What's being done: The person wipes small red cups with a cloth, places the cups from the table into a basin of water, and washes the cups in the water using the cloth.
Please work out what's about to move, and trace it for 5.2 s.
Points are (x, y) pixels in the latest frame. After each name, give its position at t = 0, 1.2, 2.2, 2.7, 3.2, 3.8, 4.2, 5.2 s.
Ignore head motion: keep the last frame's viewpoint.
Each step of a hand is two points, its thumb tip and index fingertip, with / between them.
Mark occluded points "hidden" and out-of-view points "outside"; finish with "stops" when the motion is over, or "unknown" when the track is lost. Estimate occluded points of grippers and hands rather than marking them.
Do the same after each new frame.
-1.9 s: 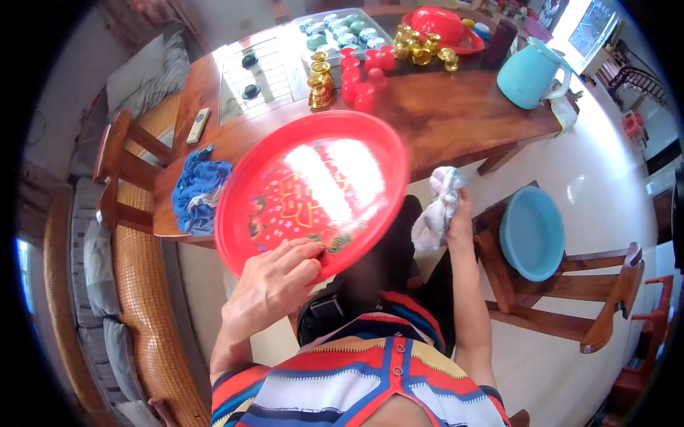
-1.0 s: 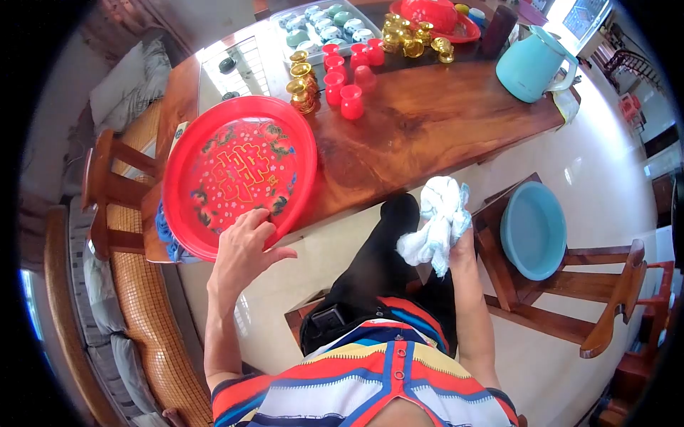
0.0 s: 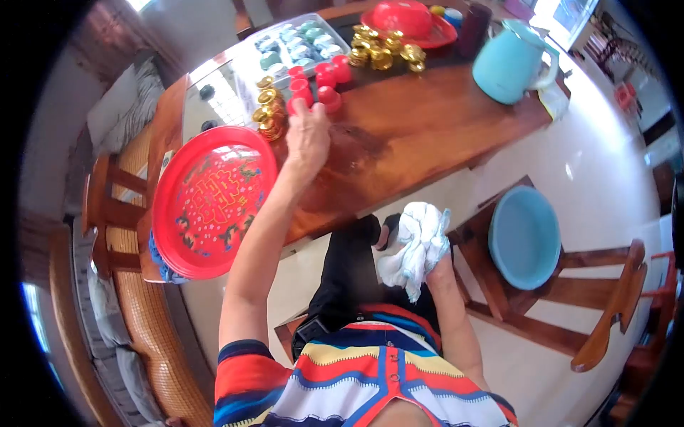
white cloth with light blue edging: (415, 248) (448, 281) (441, 268) (444, 276) (435, 291) (431, 278) (429, 285) (482, 240)
small red footed cup: hidden (436, 246) (428, 247) (416, 267) (419, 267) (400, 260) (403, 261) (412, 265)
left hand: (323, 121)/(318, 111) (437, 247)/(432, 233) (433, 227)/(438, 249) (431, 242)/(432, 263) (426, 238)/(421, 258) (410, 244)/(417, 256) (410, 237)/(415, 255) (422, 235)/(419, 257)
right hand: (432, 226)/(414, 217) (462, 253)/(444, 257) (448, 258)/(447, 252) (440, 266)/(453, 251) (430, 262)/(435, 255) (433, 270)/(433, 258) (422, 271)/(429, 264) (427, 261)/(433, 261)

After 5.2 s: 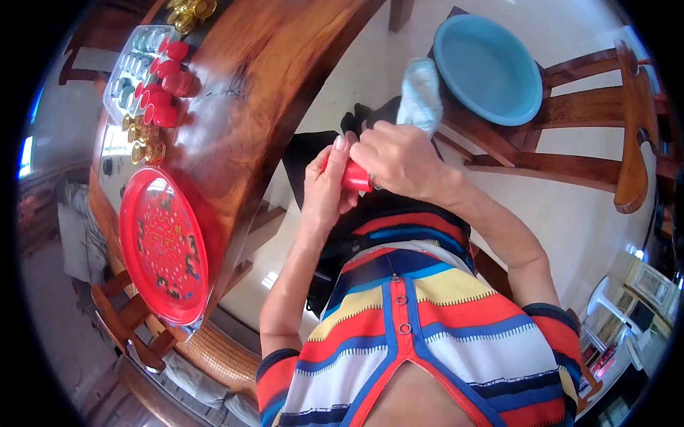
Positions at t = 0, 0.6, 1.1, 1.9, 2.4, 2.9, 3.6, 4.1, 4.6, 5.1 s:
white cloth with light blue edging: (420, 98) (432, 120) (372, 195) (351, 180) (351, 182) (366, 176) (373, 174) (382, 165) (379, 196) (390, 170)
small red footed cup: (354, 176) (345, 164) (334, 154) (325, 146) (325, 146) (332, 141) (345, 157) (347, 152) (337, 148) (334, 145)
left hand: (337, 138)/(358, 162) (324, 141)/(345, 152) (313, 148)/(329, 139) (297, 147)/(335, 142) (297, 152)/(322, 148) (320, 146)/(332, 142) (330, 137)/(349, 141) (323, 136)/(346, 131) (307, 137)/(333, 127) (300, 136)/(331, 123)
right hand: (365, 162)/(372, 159) (359, 163)/(369, 151) (345, 164)/(353, 156) (329, 170)/(342, 139) (333, 166)/(341, 142) (342, 157)/(345, 146) (352, 153)/(356, 142) (377, 129)/(377, 130) (366, 185)/(366, 173) (380, 153)/(384, 140)

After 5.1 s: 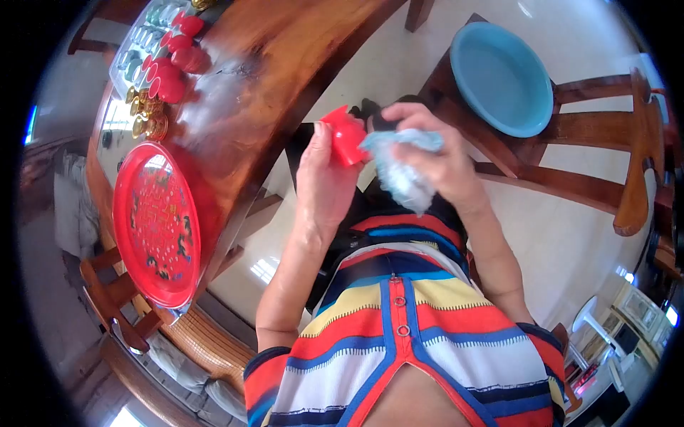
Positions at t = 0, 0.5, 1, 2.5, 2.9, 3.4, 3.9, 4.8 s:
white cloth with light blue edging: (402, 168) (385, 162) (387, 164) (404, 166) (401, 172) (406, 162) (424, 171) (415, 182)
small red footed cup: (345, 137) (354, 144) (358, 144) (381, 159) (369, 139) (378, 161) (391, 161) (377, 165)
left hand: (312, 123)/(345, 113) (324, 125)/(360, 116) (334, 124)/(356, 123) (378, 145)/(385, 145) (358, 127)/(370, 131) (360, 129)/(384, 139) (410, 180)/(388, 142) (407, 181)/(380, 148)
right hand: (393, 149)/(398, 137) (371, 127)/(378, 128) (376, 125)/(378, 125) (394, 119)/(389, 120) (382, 156)/(386, 135) (385, 138)/(387, 129) (412, 143)/(402, 123) (403, 156)/(395, 126)

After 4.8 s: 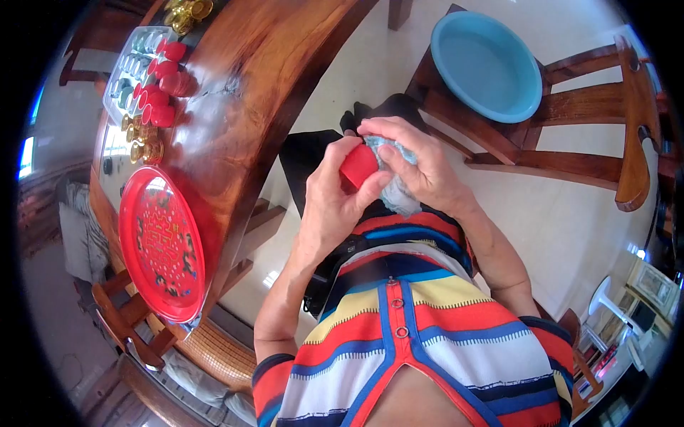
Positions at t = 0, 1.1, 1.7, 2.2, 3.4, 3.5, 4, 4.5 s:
white cloth with light blue edging: (397, 179) (409, 186) (408, 182) (389, 188) (401, 172) (402, 172) (382, 124) (385, 134)
small red footed cup: (359, 167) (363, 160) (366, 149) (350, 141) (370, 143) (372, 144) hidden hidden
left hand: (390, 179)/(361, 150) (373, 167)/(357, 134) (358, 162)/(347, 127) (363, 145)/(338, 110) (351, 142)/(367, 131) (369, 154)/(371, 135) (371, 160)/(365, 131) (357, 155)/(370, 124)
right hand: (382, 154)/(371, 126) (390, 166)/(386, 137) (390, 165)/(388, 128) (372, 172)/(379, 135) (381, 142)/(381, 142) (384, 143)/(381, 143) (384, 146)/(388, 73) (392, 135)/(402, 81)

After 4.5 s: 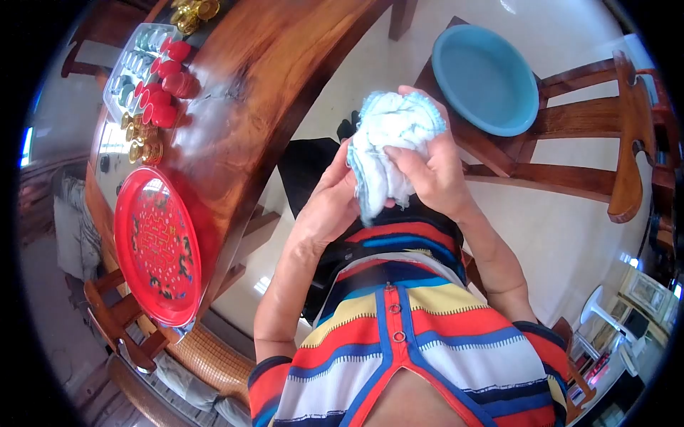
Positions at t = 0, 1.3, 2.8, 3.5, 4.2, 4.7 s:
white cloth with light blue edging: (389, 147) (384, 156) (400, 146) (421, 154) (401, 160) (409, 168)
small red footed cup: hidden (357, 179) (369, 164) (377, 152) (368, 159) (361, 150)
left hand: (361, 167)/(372, 136) (377, 184)/(377, 162) (393, 191)/(377, 139) (364, 142)/(385, 134) (344, 135)/(381, 158) (334, 131)/(369, 141)
right hand: (395, 148)/(408, 96) (381, 164)/(387, 112) (392, 153)/(398, 112) (423, 146)/(424, 123) (396, 168)/(388, 126) (405, 156)/(403, 134)

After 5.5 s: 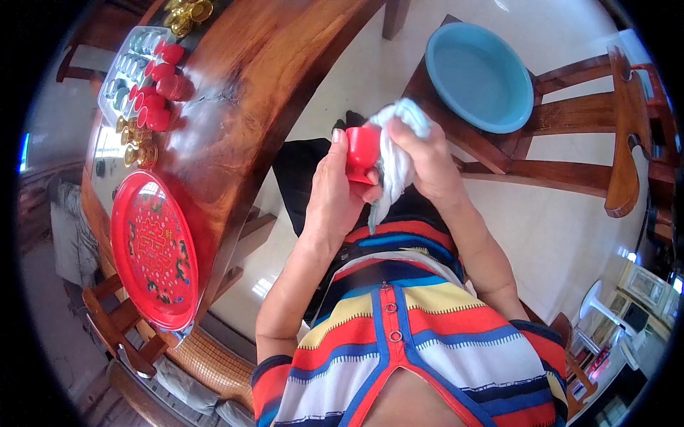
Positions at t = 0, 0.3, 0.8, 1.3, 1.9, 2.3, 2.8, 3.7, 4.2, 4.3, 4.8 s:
white cloth with light blue edging: (398, 153) (384, 165) (387, 170) (391, 162) (387, 165) (389, 178) (400, 158) (389, 157) (384, 159) (387, 157) (386, 165)
left hand: (336, 129)/(371, 145) (336, 128)/(375, 144) (333, 128)/(367, 141) (365, 146)/(368, 149) (352, 146)/(368, 149) (348, 142)/(365, 150) (349, 144)/(369, 152) (365, 144)/(374, 152) (350, 141)/(372, 159) (353, 146)/(374, 164) (347, 143)/(374, 163)
right hand: (386, 131)/(386, 124) (370, 162)/(375, 145) (376, 167)/(377, 151) (380, 138)/(390, 126) (378, 157)/(381, 134) (376, 161)/(379, 146) (397, 117)/(392, 120) (385, 138)/(394, 125) (366, 157)/(379, 132) (373, 143)/(385, 125) (372, 163)/(382, 139)

